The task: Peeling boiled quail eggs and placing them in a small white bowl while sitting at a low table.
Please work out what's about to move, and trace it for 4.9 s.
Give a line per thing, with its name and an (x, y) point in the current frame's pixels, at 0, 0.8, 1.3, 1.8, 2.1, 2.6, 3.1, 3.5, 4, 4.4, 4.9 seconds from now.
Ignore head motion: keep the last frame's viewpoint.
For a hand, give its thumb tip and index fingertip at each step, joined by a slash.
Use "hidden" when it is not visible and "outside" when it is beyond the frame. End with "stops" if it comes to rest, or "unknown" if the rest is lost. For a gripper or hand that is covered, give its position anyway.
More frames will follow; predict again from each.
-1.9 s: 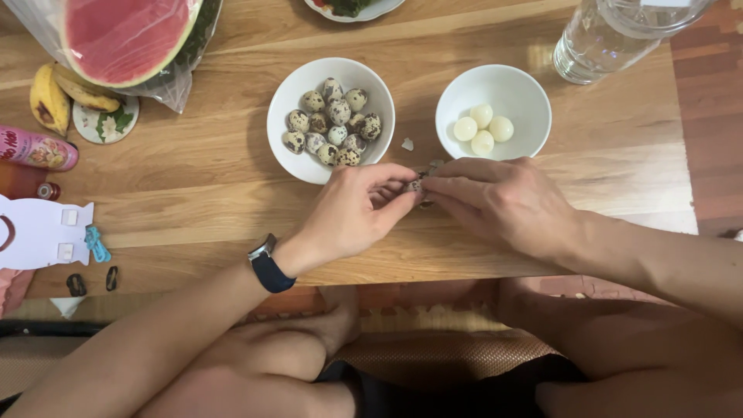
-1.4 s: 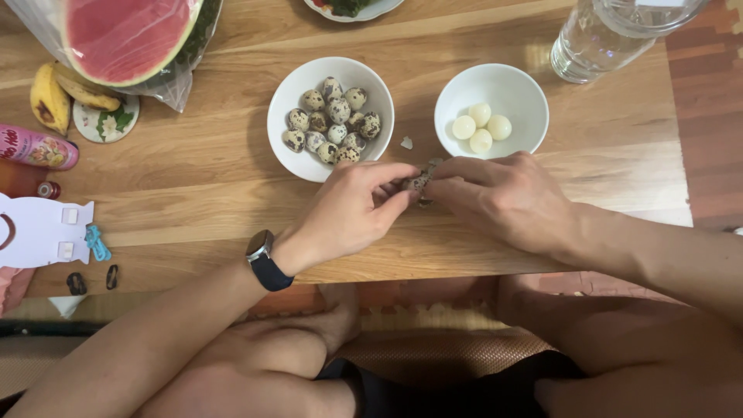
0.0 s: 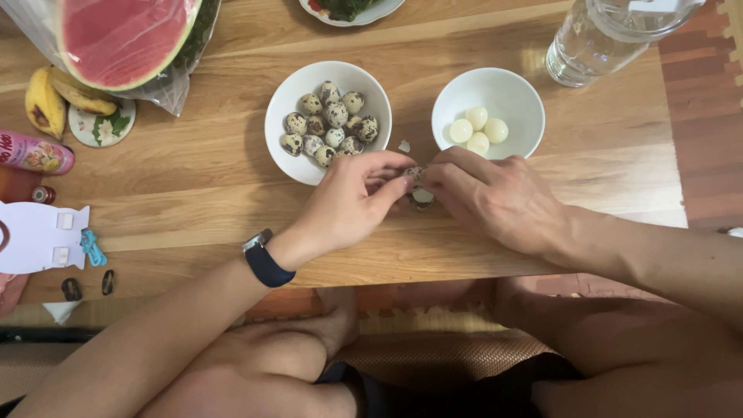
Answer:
left hand: (406, 180)/(415, 163) (396, 181)/(406, 159) (410, 184)/(409, 163) (411, 187)/(409, 167) (413, 192)/(411, 173) (412, 195)/(413, 175) (409, 194)/(417, 175) (413, 190)/(409, 173) (414, 194)/(410, 176) (412, 198)/(420, 172) (411, 204)/(419, 168)
right hand: (442, 194)/(437, 176) (444, 201)/(436, 184) (439, 198)/(434, 190) (434, 183)/(428, 173) (433, 185)/(426, 169) (430, 188)/(427, 172) (428, 181)/(433, 175) (434, 182)/(433, 172) (428, 186)/(428, 171) stops

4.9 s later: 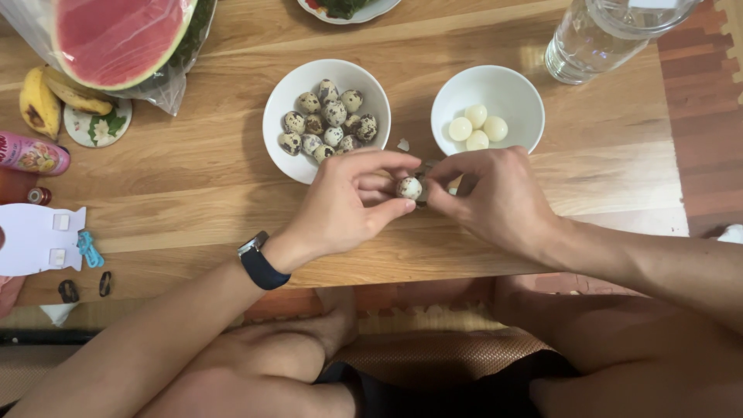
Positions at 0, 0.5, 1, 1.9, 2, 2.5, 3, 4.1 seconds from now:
left hand: (409, 204)/(417, 169) (408, 205)/(404, 180) (407, 204)/(407, 184) (405, 201)/(406, 183) (405, 201)/(406, 184) (408, 202)/(411, 184) (406, 206)/(417, 179) (406, 197)/(414, 178)

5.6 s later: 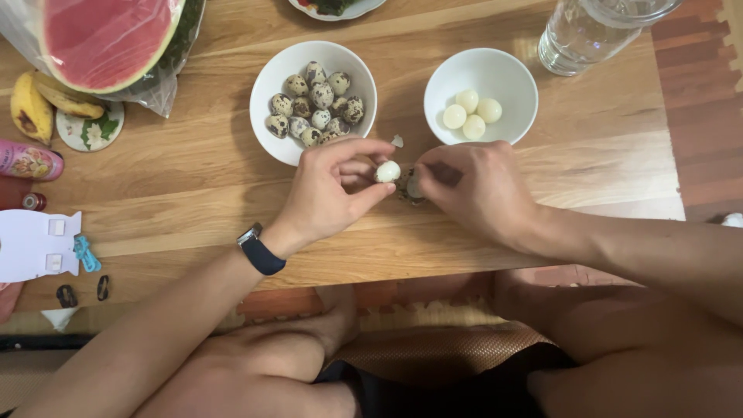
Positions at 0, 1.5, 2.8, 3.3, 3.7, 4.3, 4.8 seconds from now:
quail egg: (388, 172) (406, 177) (389, 172) (402, 176) stops
left hand: (390, 188)/(392, 150) (411, 192)/(409, 160) (401, 190)/(395, 159) (411, 189)/(404, 163) (410, 187)/(407, 160) (409, 177)/(408, 160) (405, 179)/(408, 163)

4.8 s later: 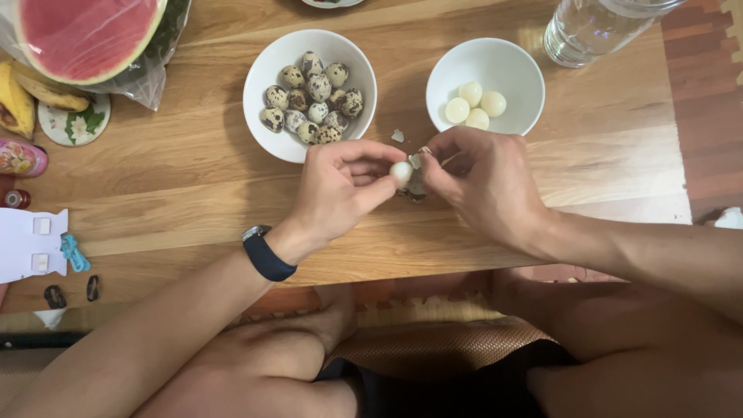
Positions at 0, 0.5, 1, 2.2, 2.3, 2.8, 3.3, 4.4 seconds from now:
quail egg: (401, 173) (390, 171) (376, 161) (384, 172) (387, 174) (391, 177) (396, 182) (388, 186)
left hand: (401, 175)/(404, 159) (392, 178)/(390, 155) (384, 170)/(380, 142) (394, 181)/(405, 141) (395, 186)/(404, 139) (393, 188)/(407, 140) (394, 194)/(411, 144) (391, 200)/(388, 176)
right hand: (423, 159)/(427, 158) (431, 159)/(437, 157) (433, 171)/(435, 165) (428, 188)/(415, 179) (428, 184)/(413, 172) (420, 183)/(411, 164) (421, 184)/(419, 167) (412, 182)/(408, 176)

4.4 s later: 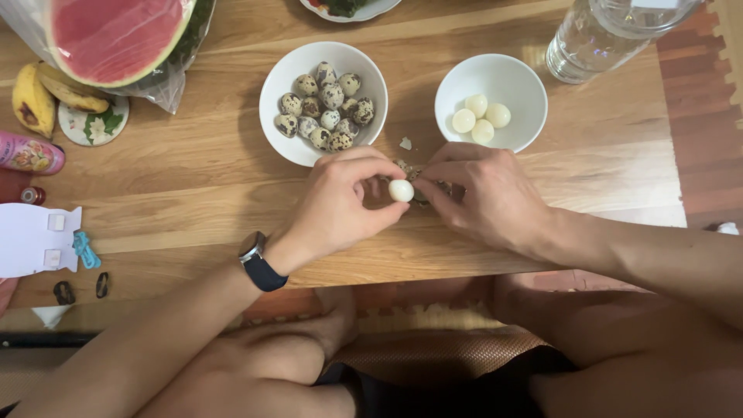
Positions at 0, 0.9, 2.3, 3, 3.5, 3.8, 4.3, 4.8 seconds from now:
quail egg: (401, 190) (393, 178) (348, 146) (285, 151) (314, 173) (317, 185) (288, 160) (289, 161)
left hand: (403, 204)/(401, 180) (393, 194)/(395, 163) (351, 164)/(352, 123) (295, 162)/(288, 131) (322, 186)/(321, 155) (325, 198)/(321, 170) (294, 181)/(291, 142) (294, 181)/(288, 139)
right hand: (424, 188)/(420, 181) (415, 185)/(410, 172) (367, 148)/(366, 131) (303, 113)/(301, 109) (308, 98)/(320, 87) (301, 111)/(305, 103) (329, 146)/(321, 140) (310, 164)/(306, 150)

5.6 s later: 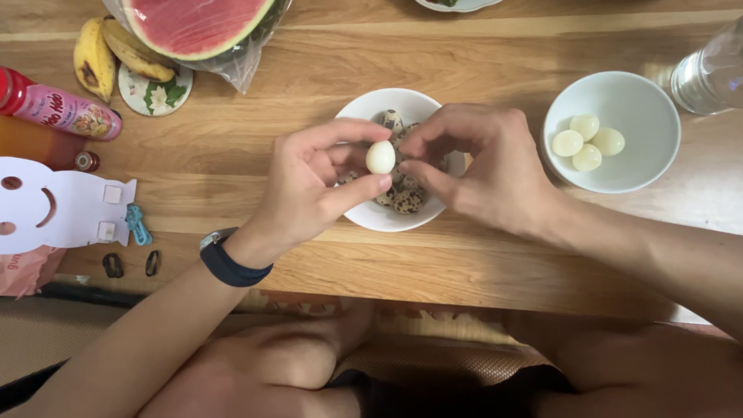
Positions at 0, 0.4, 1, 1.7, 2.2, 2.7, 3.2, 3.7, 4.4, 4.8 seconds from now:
quail egg: (381, 157) (382, 156) (384, 158) (385, 162) (423, 164) (598, 158) (576, 170) stops
speckled quail egg: (396, 127) (396, 127) (396, 127) (396, 127) (396, 127) (396, 127) (343, 190) (346, 195) (396, 177) (401, 173)
left hand: (382, 181)/(389, 131) (382, 179)/(380, 113) (384, 181)/(387, 127) (385, 185)/(385, 142) (425, 189)/(426, 146) (594, 159)/(579, 132) (350, 198)/(334, 172) (351, 208)/(348, 185) (389, 192)/(397, 159) (390, 182)/(395, 143)
right hand: (410, 166)/(409, 152) (409, 147)/(397, 131) (413, 154)/(401, 142) (405, 165)/(413, 154) (467, 89)/(459, 85) unknown

